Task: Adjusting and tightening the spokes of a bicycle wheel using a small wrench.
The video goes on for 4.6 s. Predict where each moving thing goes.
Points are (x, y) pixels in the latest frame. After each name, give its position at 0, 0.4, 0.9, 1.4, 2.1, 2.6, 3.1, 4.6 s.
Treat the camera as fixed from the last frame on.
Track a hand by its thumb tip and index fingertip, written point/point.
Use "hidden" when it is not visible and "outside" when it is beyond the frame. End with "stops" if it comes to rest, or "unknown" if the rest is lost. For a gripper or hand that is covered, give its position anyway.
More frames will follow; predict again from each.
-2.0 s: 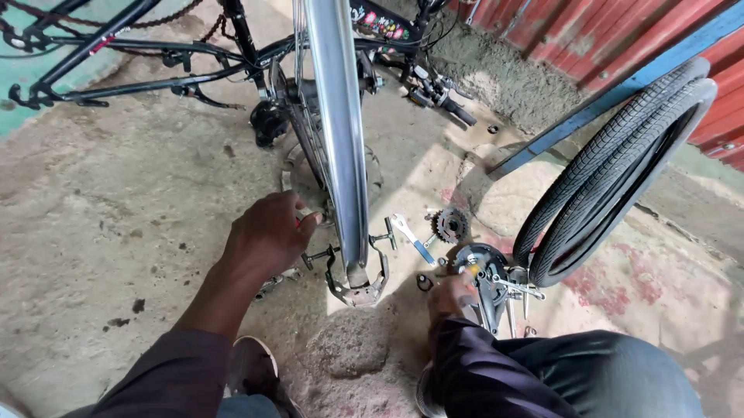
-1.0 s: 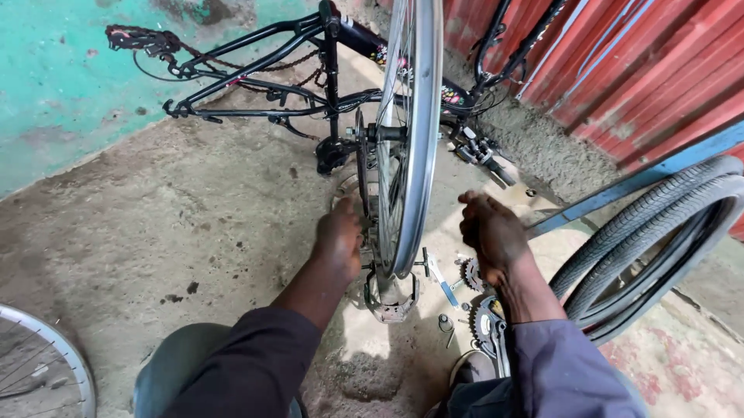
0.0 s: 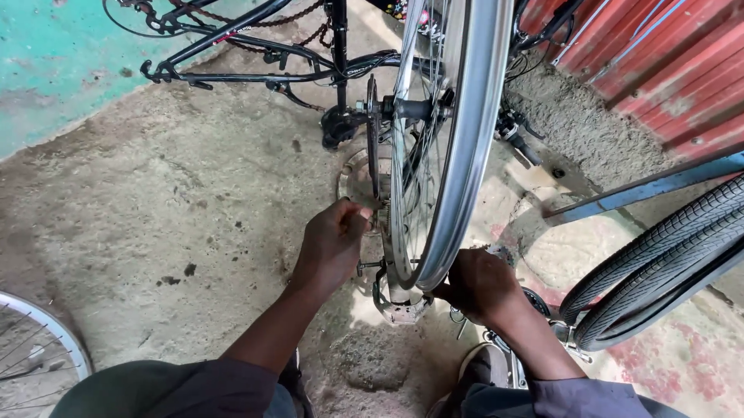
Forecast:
left hand: (361, 214)/(368, 215) (365, 212)/(370, 210) (386, 207)/(396, 212) (353, 177)/(376, 187) (383, 209)/(386, 208) (382, 192)/(402, 209) (368, 186)/(382, 193) (383, 206)/(385, 209)
right hand: (453, 291)/(459, 275) (443, 305)/(453, 280) (436, 282)/(448, 279) (425, 291)/(451, 288) (417, 301)/(453, 288) (420, 296)/(451, 277) (426, 291)/(447, 280) (464, 255)/(462, 247)

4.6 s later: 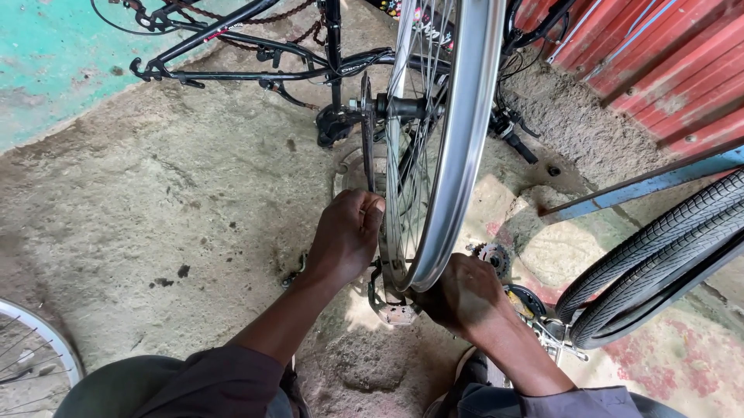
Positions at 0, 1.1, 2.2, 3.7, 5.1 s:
left hand: (376, 204)/(379, 206) (394, 205)/(400, 195) (381, 221)/(386, 211) (396, 274)/(423, 200) (401, 248)/(416, 201)
right hand: (459, 253)/(457, 245) (430, 301)/(450, 296) (436, 242)/(414, 254) (460, 260)/(430, 274) (384, 273)/(389, 254)

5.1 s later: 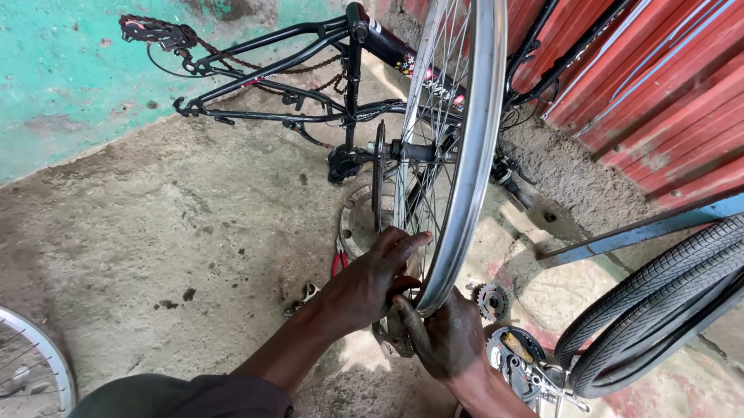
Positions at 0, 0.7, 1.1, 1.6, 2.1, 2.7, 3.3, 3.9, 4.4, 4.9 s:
left hand: (411, 279)/(427, 236) (435, 280)/(429, 213) (426, 312)/(434, 224) (429, 297)/(434, 219) (430, 272)/(434, 224) (386, 277)/(392, 242) (393, 259)/(406, 246) (379, 213)/(403, 223) (368, 238)/(375, 236) (374, 245)/(379, 243)
right hand: (396, 301)/(401, 283) (413, 301)/(419, 280) (419, 306)/(428, 303) (418, 306)/(427, 303) (418, 304)/(430, 301) (437, 317)/(443, 302) (412, 309)/(421, 305) (433, 306)/(432, 307) (423, 332)/(431, 316) (418, 325)/(431, 305)

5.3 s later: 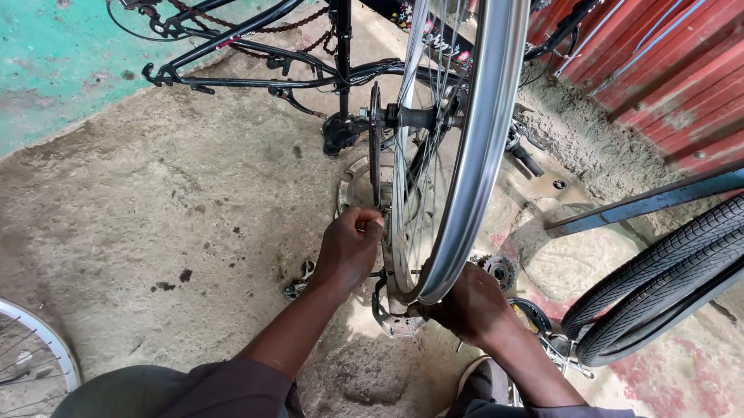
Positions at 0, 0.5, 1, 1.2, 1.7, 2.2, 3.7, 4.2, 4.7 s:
silver spoked bicycle wheel with black hub: (453, 121) (456, 120) (455, 121) (455, 121) (457, 121) (456, 120) (477, 114) (475, 110) (479, 108)
left hand: (375, 222)/(377, 220) (379, 224)/(380, 223) (376, 224)/(373, 222) (377, 225)/(373, 222) (376, 222)/(375, 219) (384, 242)/(386, 231) (400, 259)/(401, 240) (409, 256)/(403, 237) (408, 255)/(404, 236)
right hand: (425, 295)/(439, 289) (436, 289)/(449, 303) (420, 304)/(421, 295) (418, 297)/(423, 294) (431, 268)/(445, 290) (456, 262)/(458, 296) (421, 270)/(424, 255) (412, 252)/(422, 233) (421, 257)/(425, 238)

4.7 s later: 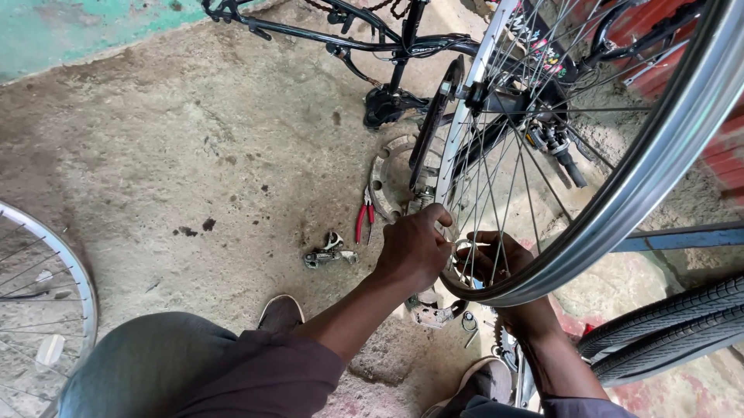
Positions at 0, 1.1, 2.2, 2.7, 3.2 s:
silver spoked bicycle wheel with black hub: (564, 107) (528, 113) (522, 113) (554, 112) (568, 113)
right hand: (468, 253)/(473, 234) (501, 243)/(496, 244) (493, 248)/(480, 241) (482, 254)/(474, 246) (491, 250)/(478, 238)

